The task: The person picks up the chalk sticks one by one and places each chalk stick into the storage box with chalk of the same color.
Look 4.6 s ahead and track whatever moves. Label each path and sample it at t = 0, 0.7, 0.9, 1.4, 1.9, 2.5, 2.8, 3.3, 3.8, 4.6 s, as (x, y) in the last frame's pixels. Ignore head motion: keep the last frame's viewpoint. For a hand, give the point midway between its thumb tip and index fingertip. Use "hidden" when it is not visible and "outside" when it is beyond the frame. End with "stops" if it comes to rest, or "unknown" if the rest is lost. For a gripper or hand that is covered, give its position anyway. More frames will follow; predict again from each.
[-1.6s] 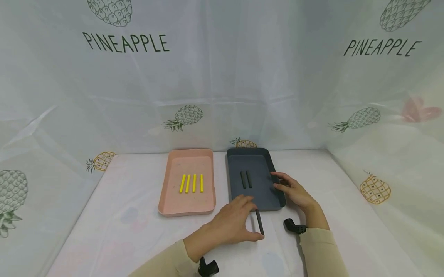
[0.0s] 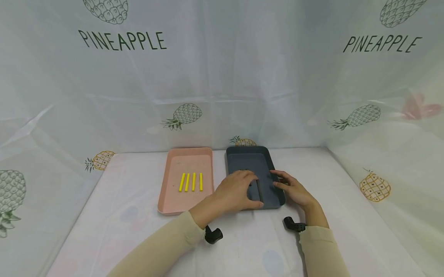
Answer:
black chalk stick: (259, 190) (257, 181) (256, 180) stops
left hand: (262, 193) (260, 183) (259, 181) (257, 178) stops

